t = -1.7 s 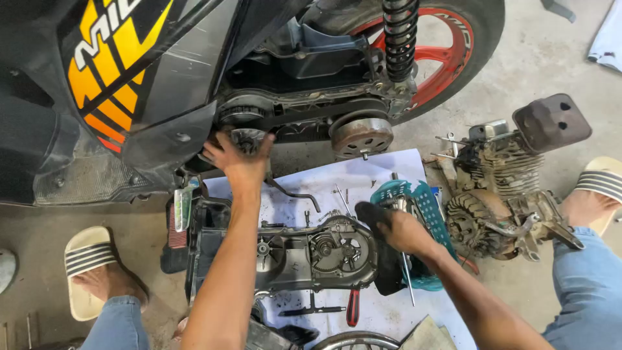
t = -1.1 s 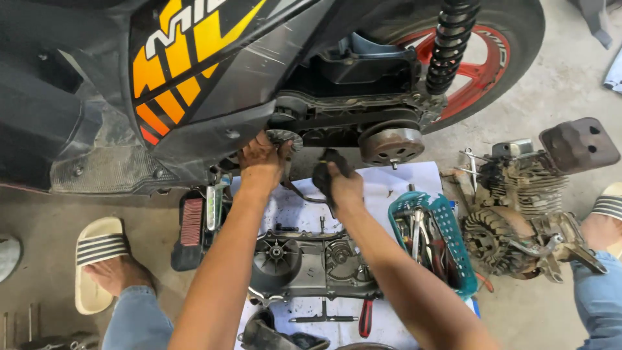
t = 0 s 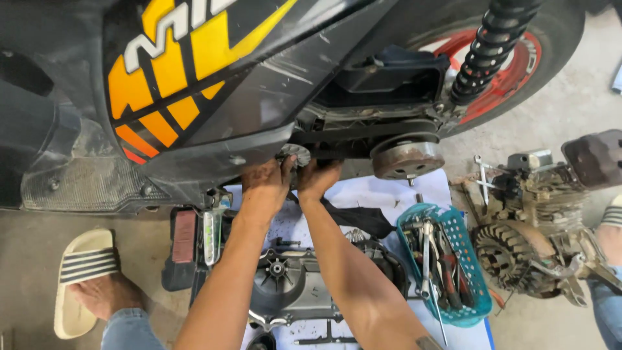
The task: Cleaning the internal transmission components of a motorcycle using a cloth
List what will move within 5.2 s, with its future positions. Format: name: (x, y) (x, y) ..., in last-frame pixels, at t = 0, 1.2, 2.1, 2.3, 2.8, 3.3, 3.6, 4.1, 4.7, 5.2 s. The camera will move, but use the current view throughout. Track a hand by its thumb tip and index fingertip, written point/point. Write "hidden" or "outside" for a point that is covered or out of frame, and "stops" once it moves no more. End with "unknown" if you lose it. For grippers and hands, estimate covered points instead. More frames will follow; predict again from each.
black cloth: (348, 215) (352, 217) (326, 209) (322, 214) (321, 211) (324, 215) (320, 212) (356, 221) (336, 215) (349, 222)
left hand: (297, 155)/(274, 170) (297, 159)/(271, 166) (293, 161)/(270, 159) (293, 161)/(269, 163) (294, 158)/(274, 172) (294, 161)/(268, 156) (291, 161)/(270, 169) (291, 166)/(269, 172) (292, 164)/(264, 162) (290, 161)/(261, 161)
right hand: (313, 156)/(323, 155) (304, 178)/(303, 165) (324, 182)/(313, 166) (325, 188)/(320, 165) (319, 178)/(316, 167) (324, 179)/(322, 173) (320, 184)/(311, 164) (319, 185)/(313, 170) (341, 188)/(338, 188) (307, 186)/(308, 164)

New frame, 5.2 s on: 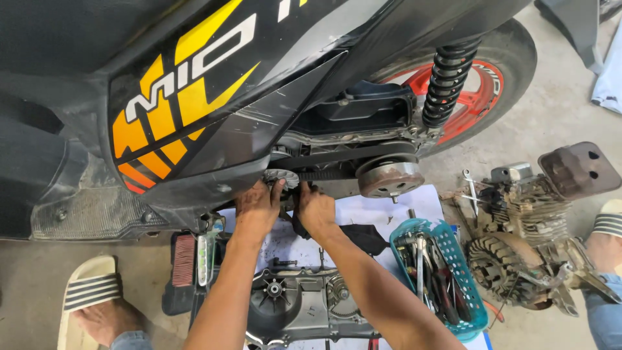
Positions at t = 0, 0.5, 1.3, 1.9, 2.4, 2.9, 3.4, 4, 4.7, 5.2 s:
black cloth: (346, 233) (320, 229) (322, 227) (347, 243) (332, 238) (348, 241) (347, 240) (341, 239) (334, 238) (342, 239)
left hand: (286, 178)/(260, 178) (286, 183)/(262, 183) (286, 182)/(263, 185) (301, 214)/(264, 203) (301, 208)/(309, 210) (295, 194)/(292, 193) (322, 191)/(318, 185) (307, 193)/(301, 190) (298, 193)/(298, 195) (311, 197)/(310, 192)
right hand: (305, 201)/(304, 180) (316, 195)/(314, 196) (320, 194)/(315, 188) (353, 235)/(351, 208) (363, 169)/(371, 146) (355, 173)/(370, 149) (345, 176)/(373, 147) (343, 174)/(373, 146) stops

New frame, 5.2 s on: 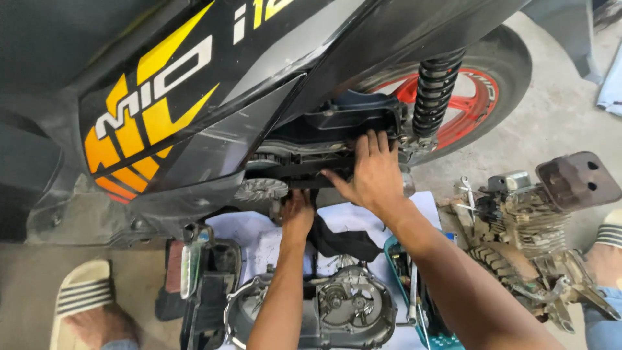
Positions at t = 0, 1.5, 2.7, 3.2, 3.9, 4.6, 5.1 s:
left hand: (305, 197)/(304, 192) (297, 231)/(297, 223) (312, 185)/(317, 180) (313, 177)/(309, 165) (316, 176)/(312, 164) (309, 190)/(303, 175) (309, 180)/(306, 172)

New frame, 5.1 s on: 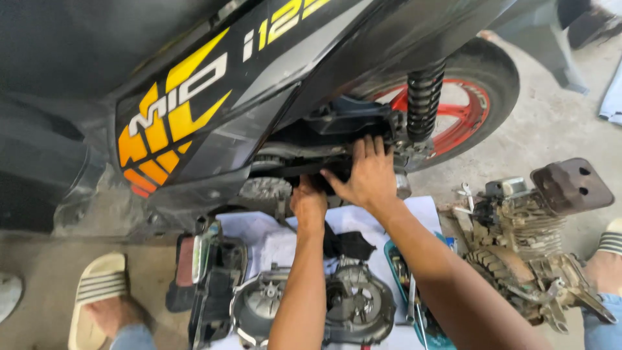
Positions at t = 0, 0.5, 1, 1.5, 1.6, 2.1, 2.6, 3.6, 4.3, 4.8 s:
black cloth: (341, 243) (344, 248) (340, 248) (318, 228) (326, 212) (333, 246) (340, 245) (345, 232) (343, 229) (340, 234)
left hand: (311, 186)/(309, 178) (319, 181)/(321, 170) (320, 203)/(320, 200) (332, 191)/(334, 191) (331, 196)/(330, 200) (312, 243)/(317, 241) (316, 223)/(317, 218) (324, 186)/(320, 178) (323, 179)/(313, 172) (326, 195)/(311, 183)

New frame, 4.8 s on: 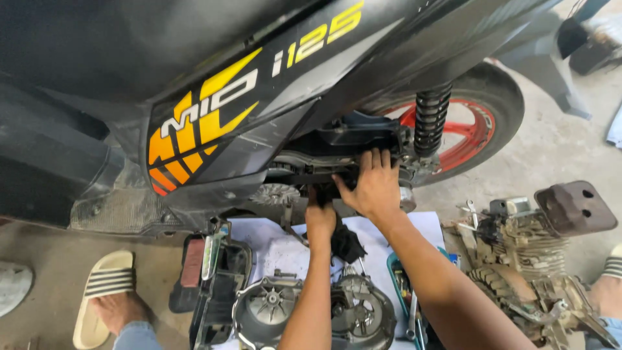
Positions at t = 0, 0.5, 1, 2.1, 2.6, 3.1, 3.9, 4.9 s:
left hand: (330, 200)/(316, 188) (316, 213)/(311, 217) (322, 208)/(315, 204) (313, 212)/(316, 200) (339, 190)/(330, 179) (332, 196)/(325, 191) (334, 204)/(324, 191) (339, 197)/(326, 185)

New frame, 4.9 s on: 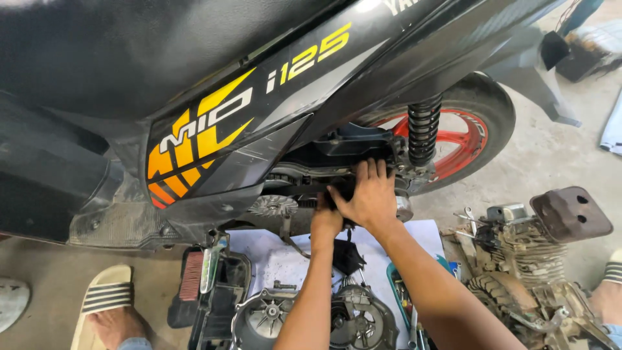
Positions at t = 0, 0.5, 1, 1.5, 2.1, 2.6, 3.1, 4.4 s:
black cloth: (345, 251) (335, 252) (332, 248) (327, 229) (321, 240) (321, 238) (309, 243) (326, 214)
left hand: (335, 207)/(322, 195) (320, 213)/(320, 215) (333, 210)/(322, 193) (321, 205)/(313, 202) (305, 196)/(314, 194) (323, 194)/(319, 183) (324, 210)/(326, 203) (326, 212)/(313, 205)

